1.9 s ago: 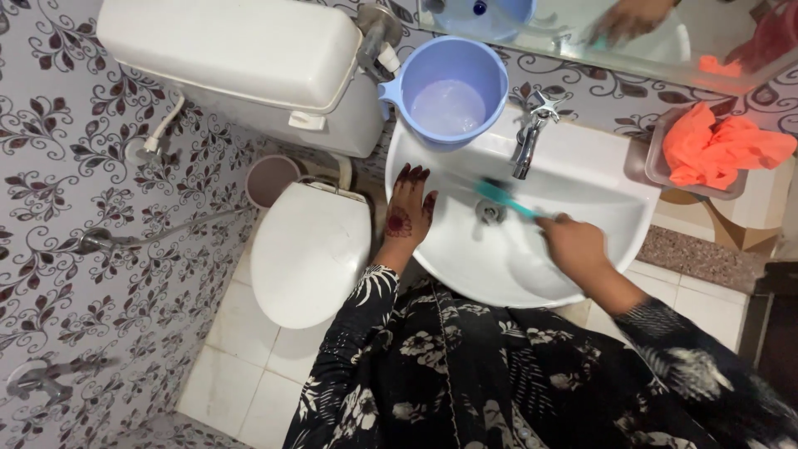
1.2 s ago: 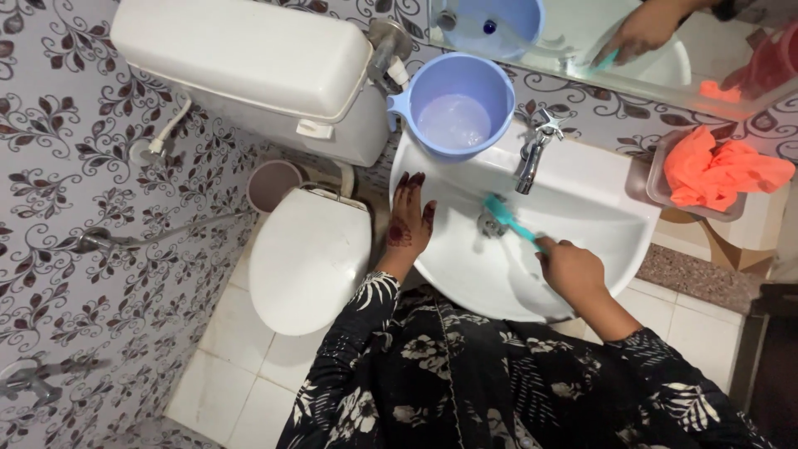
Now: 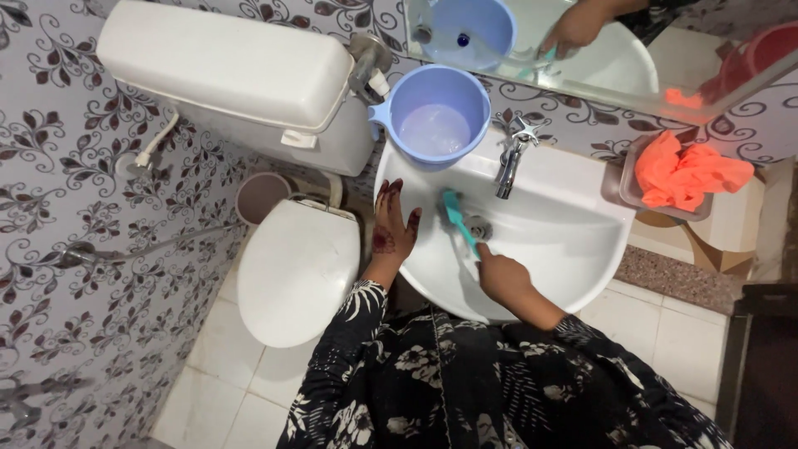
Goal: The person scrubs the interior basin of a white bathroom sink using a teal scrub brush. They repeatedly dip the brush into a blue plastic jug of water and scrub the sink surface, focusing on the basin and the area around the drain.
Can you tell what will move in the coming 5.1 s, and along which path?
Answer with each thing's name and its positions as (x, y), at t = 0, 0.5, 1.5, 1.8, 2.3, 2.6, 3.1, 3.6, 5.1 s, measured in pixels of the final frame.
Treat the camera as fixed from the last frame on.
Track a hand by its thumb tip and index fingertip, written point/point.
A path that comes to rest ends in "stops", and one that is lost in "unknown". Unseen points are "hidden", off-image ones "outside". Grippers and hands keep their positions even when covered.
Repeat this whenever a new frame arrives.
teal scrub brush: (465, 232) (447, 268) (466, 280) (469, 268) (474, 267) (464, 251) (471, 258) (490, 279) (556, 263)
left hand: (417, 207)/(399, 182) (418, 206)/(404, 181) (467, 289)/(474, 268) (466, 277)/(475, 266) (459, 278)/(474, 261) (462, 257)/(468, 250) (464, 267)/(467, 266) (485, 281)/(491, 278) (508, 283)/(527, 261)
right hand: (477, 264)/(480, 246) (468, 294)/(464, 277) (463, 286)/(471, 274) (481, 250)/(473, 245) (481, 260)/(473, 253) (475, 241)/(473, 239) (487, 244)/(480, 251) (510, 255)/(498, 259) (514, 285)/(518, 276)

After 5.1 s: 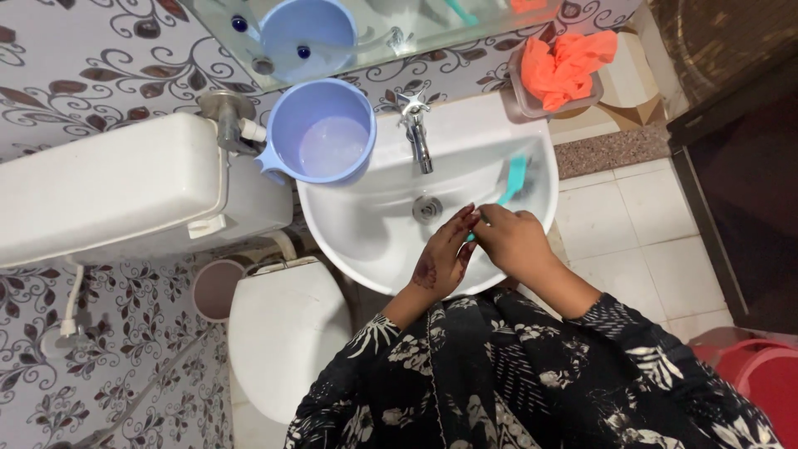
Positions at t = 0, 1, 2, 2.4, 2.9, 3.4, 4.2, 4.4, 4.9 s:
teal scrub brush: (504, 200) (505, 204) (478, 205) (519, 194) (522, 189) (541, 164) (508, 193) (518, 177) (522, 203)
left hand: (474, 243)/(479, 213) (476, 255)/(488, 226) (475, 249)/(487, 227) (505, 252)/(503, 221) (513, 246)/(520, 206) (535, 192)/(536, 150) (512, 197)/(509, 165) (525, 185)/(522, 158) (528, 216)/(529, 181)
right hand: (481, 239)/(480, 229) (488, 237)/(483, 222) (476, 246)/(469, 214) (508, 237)/(500, 214) (513, 221)/(512, 207) (527, 184)/(531, 153) (501, 194)/(504, 182) (508, 188)/(507, 169) (510, 202)/(522, 194)

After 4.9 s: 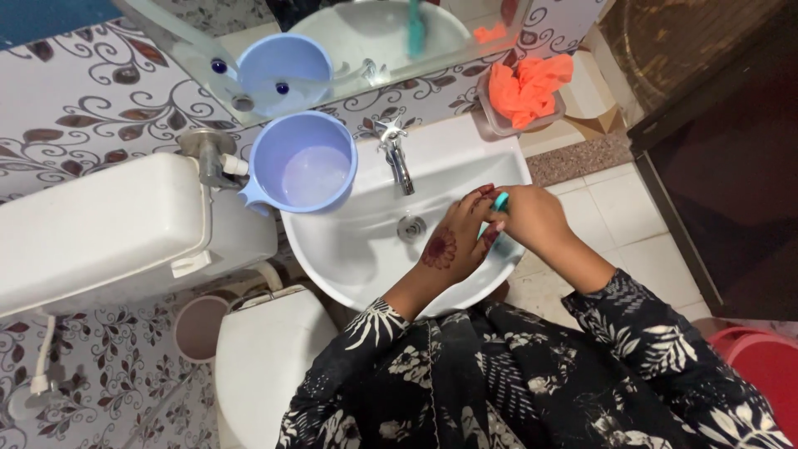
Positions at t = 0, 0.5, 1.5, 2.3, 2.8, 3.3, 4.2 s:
teal scrub brush: (496, 215) (485, 221) (459, 230) (449, 231) (444, 251) (450, 248) (424, 229)
left hand: (502, 227)/(499, 193) (498, 230)/(486, 209) (463, 230)/(457, 229) (452, 230)/(446, 226) (446, 231)/(440, 217) (448, 232)/(446, 212) (446, 226)/(441, 207)
right hand: (486, 214)/(496, 206) (483, 220)/(481, 213) (462, 233)/(462, 229) (443, 233)/(444, 228) (443, 236)/(439, 230) (450, 237)/(455, 239) (435, 230)/(437, 229)

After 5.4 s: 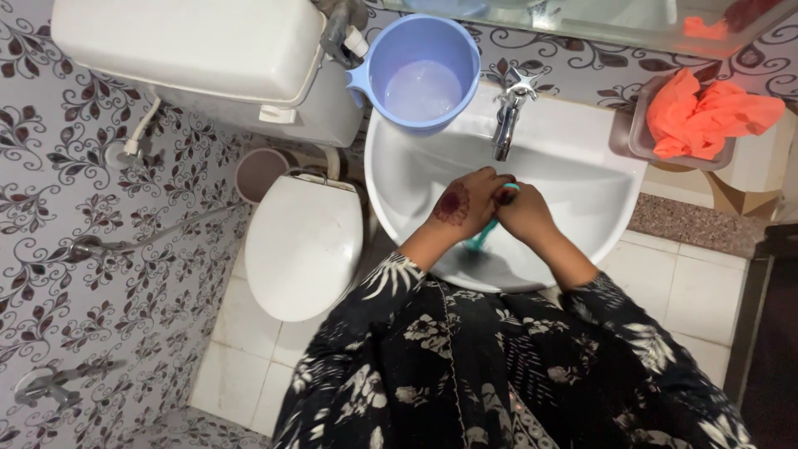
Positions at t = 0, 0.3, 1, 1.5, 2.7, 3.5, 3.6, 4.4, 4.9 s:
teal scrub brush: (493, 221) (508, 198) (517, 232) (537, 215) (528, 209) (520, 233) (521, 233) (518, 242) (515, 247)
left hand: (496, 199)/(513, 182) (505, 199)/(520, 181) (515, 221)/(536, 199) (532, 219)/(551, 193) (551, 208)/(558, 198) (560, 240)/(563, 234) (563, 243)/(566, 236) (551, 264)/(568, 243) (548, 258)/(557, 254)
right hand: (494, 200)/(496, 200) (499, 199)/(498, 194) (522, 222)/(524, 221) (527, 220)/(529, 216) (517, 215)/(523, 213) (507, 240)/(507, 219) (506, 240)/(502, 227) (492, 244)/(499, 213) (487, 251)/(485, 233)

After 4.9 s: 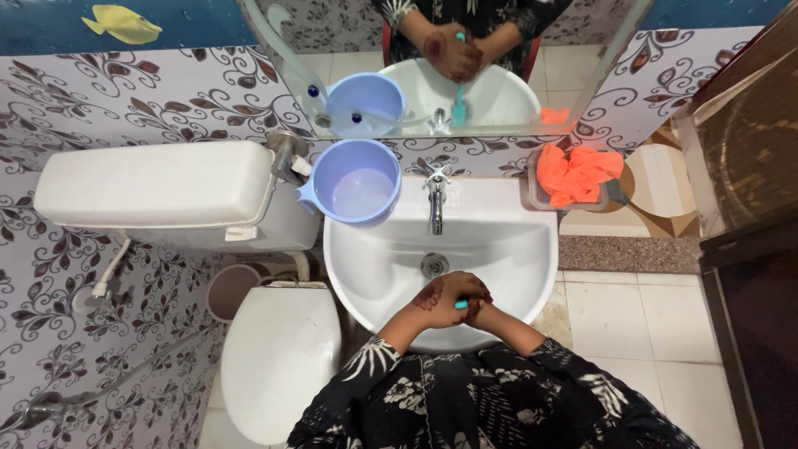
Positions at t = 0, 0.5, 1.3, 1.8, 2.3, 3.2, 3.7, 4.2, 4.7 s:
teal scrub brush: (461, 304) (462, 304) (463, 304) (461, 304) (461, 305) (461, 308) (456, 314) (456, 311) (440, 293)
left hand: (481, 305)/(489, 301) (479, 303)/(488, 300) (476, 306)/(486, 301) (475, 305)/(485, 301) (474, 305)/(484, 300) (480, 310)/(486, 303) (478, 314)/(484, 308) (472, 311)/(484, 303) (457, 302)/(469, 297)

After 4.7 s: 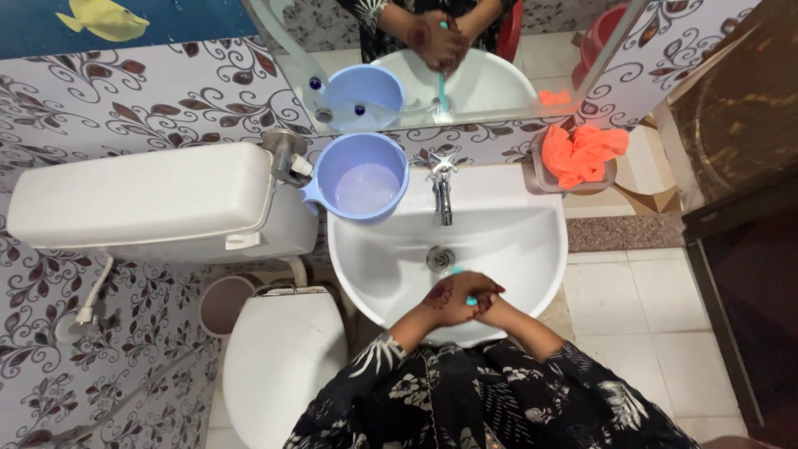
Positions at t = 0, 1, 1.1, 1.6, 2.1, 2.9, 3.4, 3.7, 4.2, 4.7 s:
left hand: (492, 297)/(502, 291) (478, 291)/(490, 284) (478, 295)/(489, 289) (481, 294)/(493, 282) (483, 285)/(494, 275) (484, 292)/(495, 281) (480, 294)/(493, 283) (479, 290)/(491, 280) stops
right hand: (458, 311)/(458, 304) (450, 302)/(460, 290) (448, 308)/(452, 286) (456, 309)/(457, 291) (455, 301)/(455, 290) (458, 306)/(451, 286) (460, 307)/(454, 288) (458, 308)/(459, 298) (456, 298)/(454, 291) (459, 298)/(457, 291)

